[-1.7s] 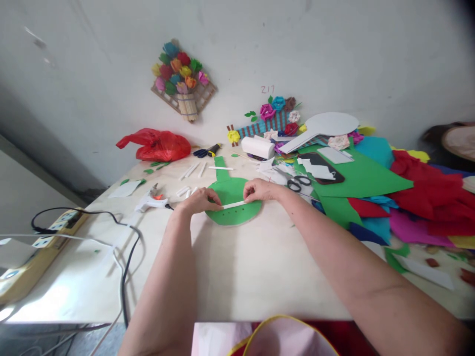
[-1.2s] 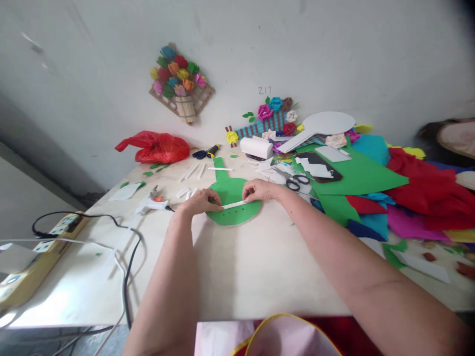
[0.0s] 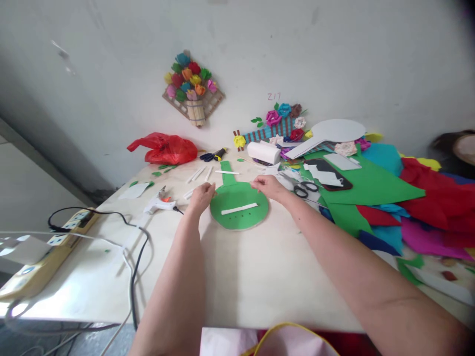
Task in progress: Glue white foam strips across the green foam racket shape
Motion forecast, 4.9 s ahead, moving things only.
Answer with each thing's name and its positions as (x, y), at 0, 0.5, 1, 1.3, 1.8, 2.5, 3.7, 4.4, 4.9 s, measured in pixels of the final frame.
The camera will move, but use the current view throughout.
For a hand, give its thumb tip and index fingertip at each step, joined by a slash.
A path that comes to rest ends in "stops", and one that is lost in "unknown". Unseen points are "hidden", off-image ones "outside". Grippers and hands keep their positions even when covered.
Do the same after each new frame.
white foam strip: (227, 172) (228, 171) (228, 170) (221, 174) (228, 185) (233, 194) (234, 193) (237, 198) (236, 199)
left hand: (215, 185)/(215, 195) (202, 180)/(204, 186) (205, 179)/(207, 184) (199, 177)/(205, 181) (214, 180)/(213, 187) (223, 197)/(221, 195) (225, 194)/(223, 193) (224, 199)/(223, 199) (225, 202)/(224, 201)
right hand: (250, 184)/(253, 189) (239, 175)/(236, 173) (236, 174)/(234, 173) (235, 179)/(235, 178) (240, 187)/(239, 186) (247, 196)/(244, 192) (243, 192)/(247, 194) (245, 196)/(246, 196) (247, 199)/(247, 198)

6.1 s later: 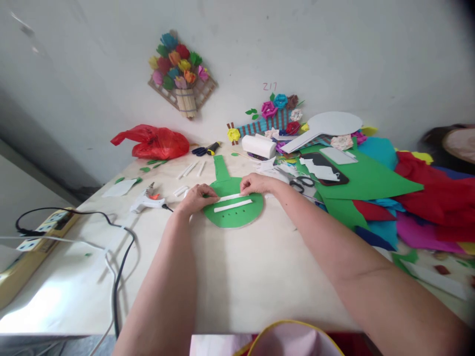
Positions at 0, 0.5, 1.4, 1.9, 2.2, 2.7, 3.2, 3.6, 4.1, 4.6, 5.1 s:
white foam strip: (201, 168) (201, 168) (201, 168) (200, 169) (198, 172) (207, 162) (226, 171) (226, 174) (227, 172) (227, 177) (230, 187)
left hand: (218, 200)/(217, 200) (219, 195)/(216, 197) (186, 177)/(191, 182) (179, 176)/(181, 178) (180, 175)/(184, 176) (188, 169)/(193, 171) (215, 178)/(213, 185) (213, 179)/(213, 181) (214, 179)/(213, 178) (213, 178)/(209, 191) (217, 187)/(211, 193)
right hand: (243, 196)/(243, 195) (242, 196)/(242, 194) (229, 177)/(230, 179) (207, 175)/(201, 175) (200, 175)/(199, 176) (221, 154)/(220, 153) (238, 161)/(239, 163) (237, 167)/(240, 167) (239, 172)/(240, 167) (240, 172)/(245, 176) (242, 184)/(247, 185)

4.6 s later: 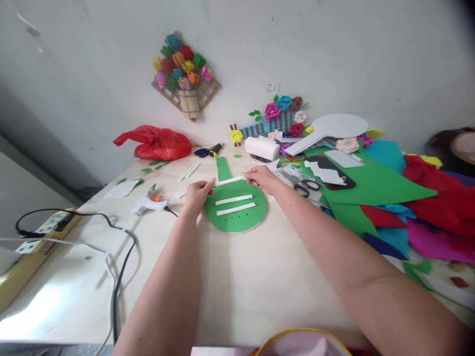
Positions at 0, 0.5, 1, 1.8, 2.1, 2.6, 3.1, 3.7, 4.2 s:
white foam strip: (230, 180) (233, 190) stops
left hand: (215, 180)/(212, 193) (220, 189)/(213, 196) (220, 192)/(213, 195) (220, 192)/(213, 195) (218, 190)/(213, 194) (218, 190)/(213, 191) (220, 194)/(219, 194) stops
right hand: (243, 174)/(248, 178) (245, 187)/(250, 187) (244, 190)/(249, 190) (243, 192)/(245, 189) (244, 191)/(246, 189) (248, 184)/(249, 183) (248, 190)/(245, 188) stops

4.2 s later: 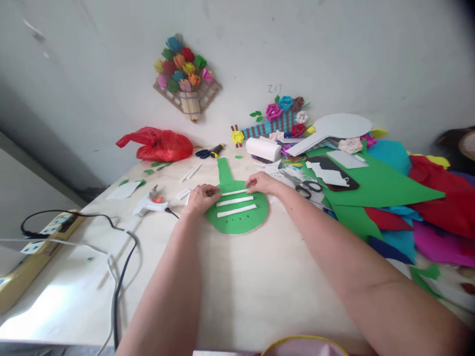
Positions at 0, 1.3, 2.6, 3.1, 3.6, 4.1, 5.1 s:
white foam strip: (194, 171) (195, 170) (237, 174) (233, 172) (231, 181) (230, 185) (230, 187)
short white foam strip: (188, 174) (190, 170) (230, 176) (214, 169) (212, 170) (214, 171) (221, 176)
left hand: (220, 195)/(219, 192) (192, 177)/(189, 174) (224, 178)/(224, 180) (208, 174)/(205, 173) (206, 175)/(203, 174) (208, 175)/(205, 174) (214, 176)/(211, 175)
right hand: (248, 192)/(245, 189) (239, 178)/(238, 182) (248, 167)/(250, 169) (249, 169)/(251, 170) (246, 178)/(246, 178) (244, 180)/(243, 179) (244, 181)/(243, 181)

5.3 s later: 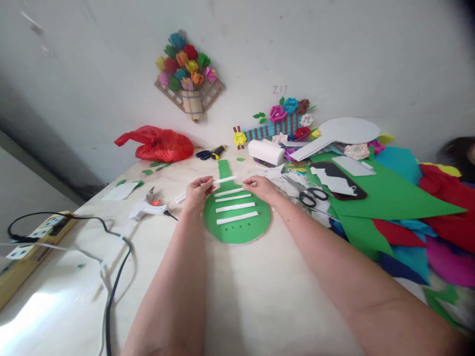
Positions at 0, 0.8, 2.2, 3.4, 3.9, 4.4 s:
short white foam strip: (223, 180) (226, 180) (227, 187) stops
left hand: (215, 181)/(212, 179) (218, 178)/(214, 175) (214, 186)/(213, 183) (213, 172)/(216, 173) (193, 185)/(211, 179) unknown
right hand: (244, 187)/(243, 185) (236, 179)/(235, 178) (240, 184)/(239, 184) (245, 177)/(243, 178) (258, 182)/(251, 184) (252, 199)/(250, 199)

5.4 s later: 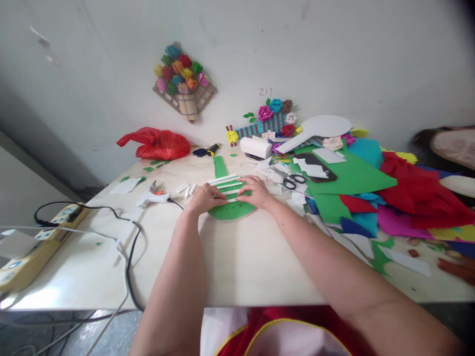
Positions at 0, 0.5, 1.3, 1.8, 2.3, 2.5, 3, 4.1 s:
left hand: (226, 202)/(225, 199) (225, 203)/(225, 200) (226, 203)/(226, 202) (226, 204)/(226, 201) (212, 188)/(210, 189) (213, 190)/(210, 191) (215, 193)/(212, 194) (217, 199)/(215, 197)
right hand: (238, 198)/(238, 196) (237, 199)/(238, 197) (238, 200)/(239, 199) (242, 188)/(242, 189) (244, 179)/(243, 181) (242, 179)/(242, 182) (243, 186)/(242, 187) (243, 191)/(243, 191)

